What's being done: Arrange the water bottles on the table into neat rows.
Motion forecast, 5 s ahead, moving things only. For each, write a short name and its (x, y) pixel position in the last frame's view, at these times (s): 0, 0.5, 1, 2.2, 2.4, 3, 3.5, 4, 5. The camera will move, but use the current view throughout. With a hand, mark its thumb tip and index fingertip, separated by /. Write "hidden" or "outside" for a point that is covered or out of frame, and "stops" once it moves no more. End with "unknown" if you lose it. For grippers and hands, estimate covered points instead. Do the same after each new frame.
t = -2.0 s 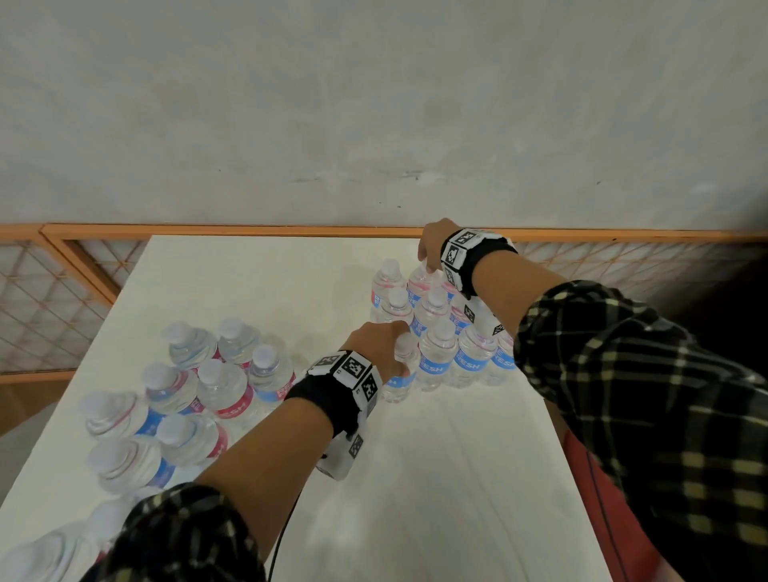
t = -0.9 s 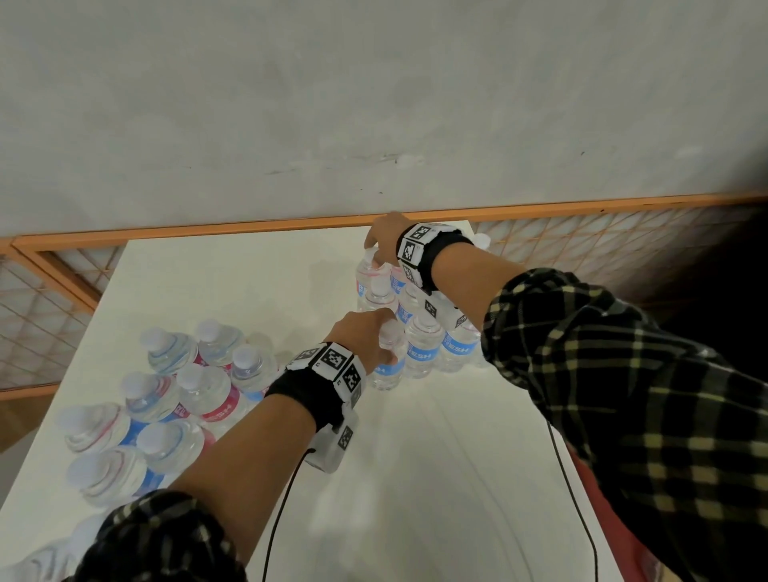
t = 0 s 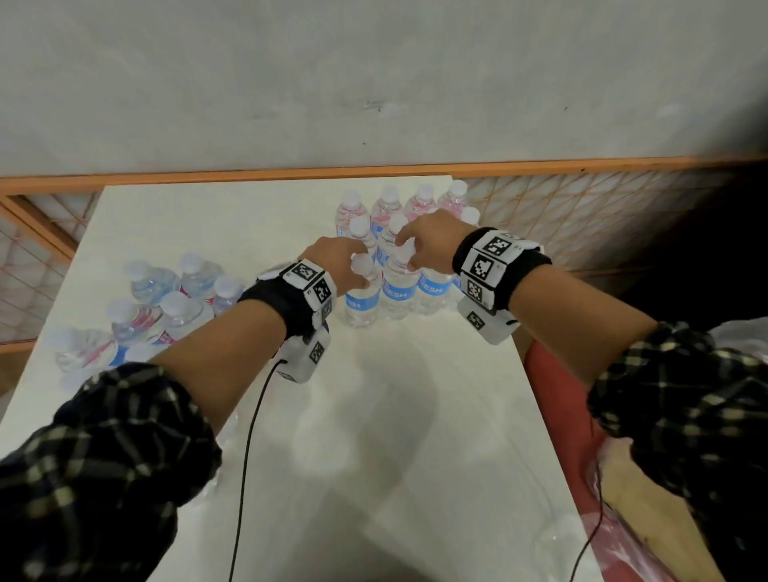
small water bottle with blue and red label: (229, 294) (229, 294) (229, 294) (389, 377) (410, 387) (424, 393) (475, 381) (488, 349) (492, 320)
small water bottle with blue and red label: hidden hidden hidden hidden hidden hidden (400, 380) (419, 358) (443, 328)
left hand: (369, 281)/(363, 255) (369, 273)/(363, 241) (370, 275)/(362, 239) (304, 380)/(302, 345) (228, 407)/(235, 383) (314, 395)/(325, 378) (412, 386)/(418, 339) (433, 358)/(421, 315) (459, 310)/(434, 292)
right hand: (408, 265)/(400, 240) (414, 259)/(400, 243) (414, 255)/(401, 241) (367, 375)/(392, 343) (392, 380)/(416, 351) (405, 384)/(429, 355) (463, 388)/(481, 339) (479, 344)/(494, 307) (503, 316)/(495, 275)

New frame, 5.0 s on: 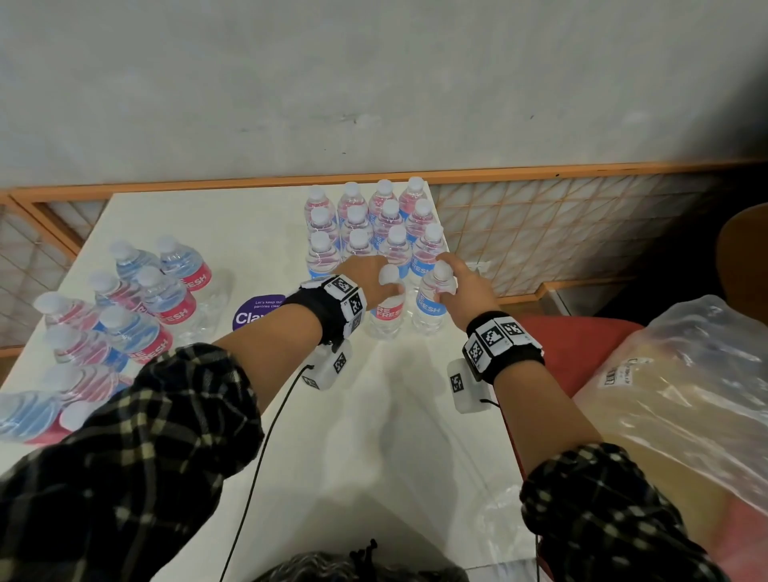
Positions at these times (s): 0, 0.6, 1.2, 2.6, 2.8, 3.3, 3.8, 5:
small water bottle with blue and red label: (386, 301) (397, 322) (390, 311) (398, 288) stops
small water bottle with blue and red label: (84, 414) (84, 414) (84, 414) hidden hidden hidden hidden (208, 434)
left hand: (404, 286)/(385, 272) (427, 312)/(408, 288) (402, 300)/(381, 280) (404, 295)/(391, 267) (403, 292)/(390, 272) (405, 291)/(392, 274) (355, 305)/(347, 280) (171, 337)/(160, 301)
right hand: (447, 293)/(441, 256) (447, 294)/(438, 258) (448, 294)/(438, 258) (429, 305)/(445, 268) (432, 305)/(447, 266) (433, 306)/(449, 266) (426, 325)/(456, 286) (255, 424)/(287, 388)

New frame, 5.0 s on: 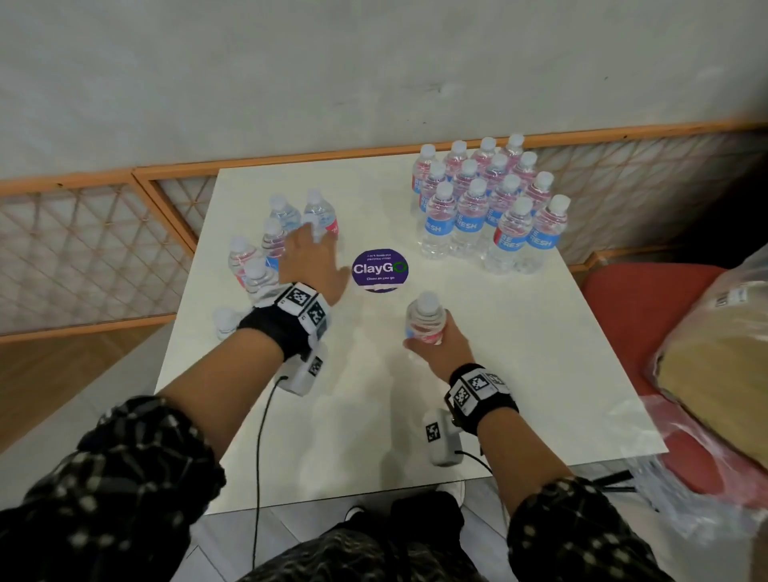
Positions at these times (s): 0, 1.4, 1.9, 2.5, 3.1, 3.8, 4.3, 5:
small water bottle with blue and red label: (425, 322) (507, 306) (511, 304) (511, 304) (509, 302) (499, 272) (497, 257) (490, 240)
small water bottle with blue and red label: hidden (348, 252) (438, 290) (438, 290) (438, 290) (446, 302) (440, 306) (439, 294)
small water bottle with blue and red label: (320, 217) (320, 217) (320, 217) (350, 256) (403, 322) (409, 324) stops
left hand: (347, 265)/(332, 237) (339, 230)/(342, 221) (434, 242)/(419, 220) (346, 227)/(343, 223) (454, 303)/(436, 253) (472, 292)/(462, 265) (475, 292)/(463, 259) (455, 291)/(442, 259)
right hand: (407, 343)/(425, 317) (482, 323)/(505, 304) (484, 322)/(508, 302) (483, 321)/(508, 301) (482, 320)/(506, 299) (478, 295)/(503, 272) (491, 236)/(501, 228) (502, 221)/(488, 213)

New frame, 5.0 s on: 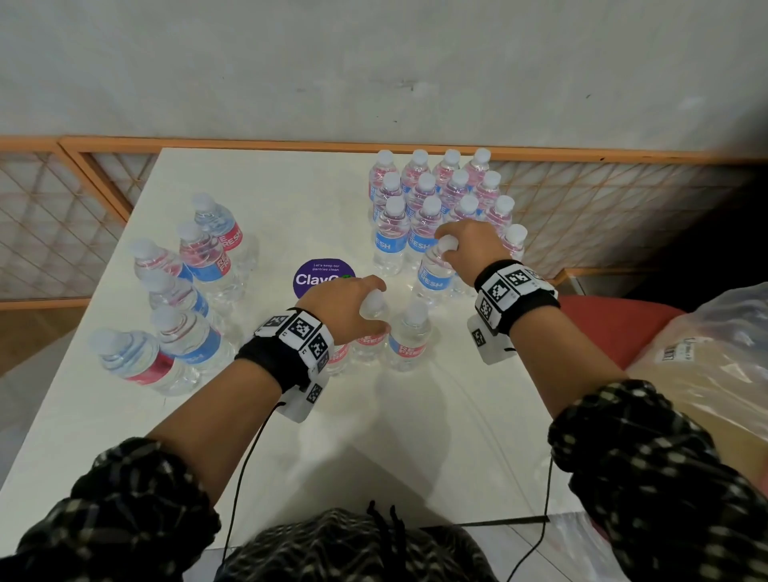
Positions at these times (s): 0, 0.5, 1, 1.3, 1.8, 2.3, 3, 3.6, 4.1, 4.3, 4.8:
small water bottle with blue and red label: (436, 269) (430, 262) (430, 263) (430, 263) (435, 253) stops
small water bottle with blue and red label: (408, 335) (408, 335) (408, 335) (408, 335) (408, 333) (397, 283) (397, 266) (394, 259) stops
small water bottle with blue and red label: (371, 326) (369, 328) (369, 328) (370, 328) (370, 327) (368, 327) (367, 325) (367, 324) (376, 324) (410, 326) (491, 316)
small water bottle with blue and red label: (337, 355) (337, 355) (337, 355) (337, 355) (337, 355) (337, 355) (337, 355) (337, 355) (328, 347) (333, 348) (415, 313)
left hand: (389, 325)/(381, 285) (390, 326)/(381, 287) (390, 325)/(381, 287) (390, 326)/(381, 286) (389, 326)/(379, 291) (387, 324)/(379, 289) (388, 323)/(379, 289) (386, 324)/(379, 286) (367, 324)/(348, 303) (354, 334)/(346, 321) (431, 319)/(435, 284)
right hand: (451, 249)/(439, 237) (445, 239)/(435, 222) (444, 253)/(433, 230) (447, 253)/(434, 222) (405, 325)/(408, 305) (407, 272)/(391, 253) (407, 258)/(395, 227) (416, 274)/(392, 239) (375, 330)/(382, 301) (410, 328)/(416, 299) (495, 306)/(494, 278)

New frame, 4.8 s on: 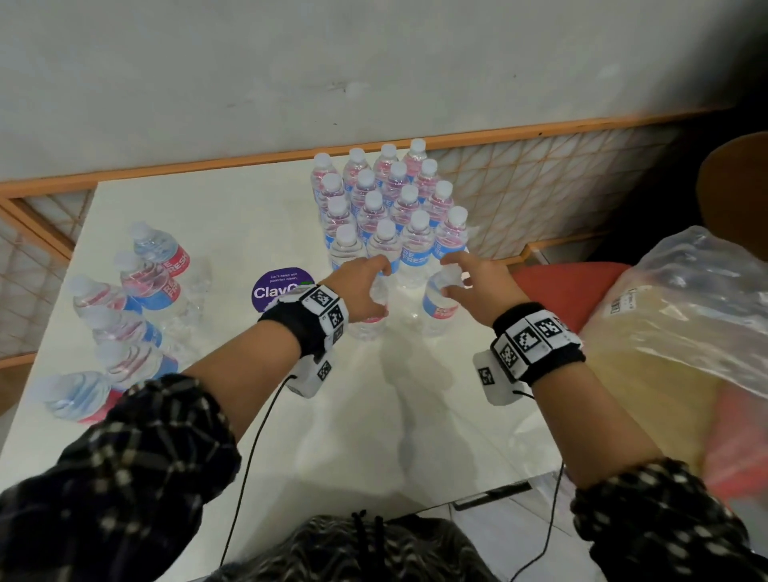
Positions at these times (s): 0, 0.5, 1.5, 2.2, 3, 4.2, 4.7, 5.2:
small water bottle with blue and red label: (442, 298) (448, 298) (466, 274) (465, 272) stops
small water bottle with blue and red label: (371, 307) (371, 306) (385, 304) (433, 283) (434, 277) (433, 274) stops
left hand: (387, 311)/(386, 276) (382, 312)/(379, 280) (394, 309)/(391, 280) (435, 298)/(418, 270) (428, 291)/(423, 253) (433, 298)/(412, 275) stops
right hand: (445, 288)/(441, 261) (456, 286)/(447, 263) (458, 296)/(477, 275) (452, 299)/(472, 281) (457, 301)/(472, 284) (459, 299)/(468, 278) stops

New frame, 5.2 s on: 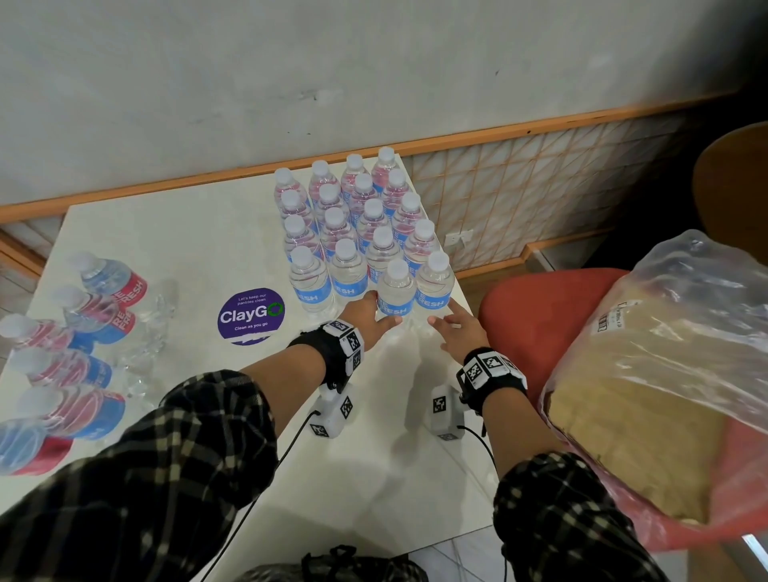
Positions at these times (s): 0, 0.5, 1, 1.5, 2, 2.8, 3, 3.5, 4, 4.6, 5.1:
small water bottle with blue and red label: (77, 410) (77, 410) (139, 416) (197, 421) (247, 381) (306, 359) (300, 360) (301, 360) (298, 360) (317, 346) hidden
small water bottle with blue and red label: (64, 368) (64, 368) (64, 368) (64, 368) (149, 380) (293, 399) (294, 402) (292, 400) (292, 400) (325, 398) (281, 426)
pair of small water bottles with blue and red labels: (73, 326) (73, 326) (73, 326) (73, 326) (73, 326) (73, 326) (73, 326) (87, 325) (160, 351) (277, 382) (242, 393)
left hand: (399, 315)/(382, 295) (377, 342)/(366, 325) (121, 382)/(119, 352) (184, 385)/(213, 385) (57, 358)/(39, 332) (276, 368)/(288, 351) (135, 306)/(107, 285) (89, 297)/(61, 290) (179, 320)/(165, 302) (303, 342)/(303, 322) (156, 262)/(132, 235)
right hand: (430, 315)/(444, 293) (426, 337)/(448, 319) (373, 360)/(390, 346) (199, 438)/(222, 376) (239, 396)/(267, 351) (280, 399)/(292, 363) (276, 398)/(289, 370) (275, 398)/(287, 369) (277, 398)/(284, 374) (300, 396)/(323, 337) (228, 400)/(245, 353)

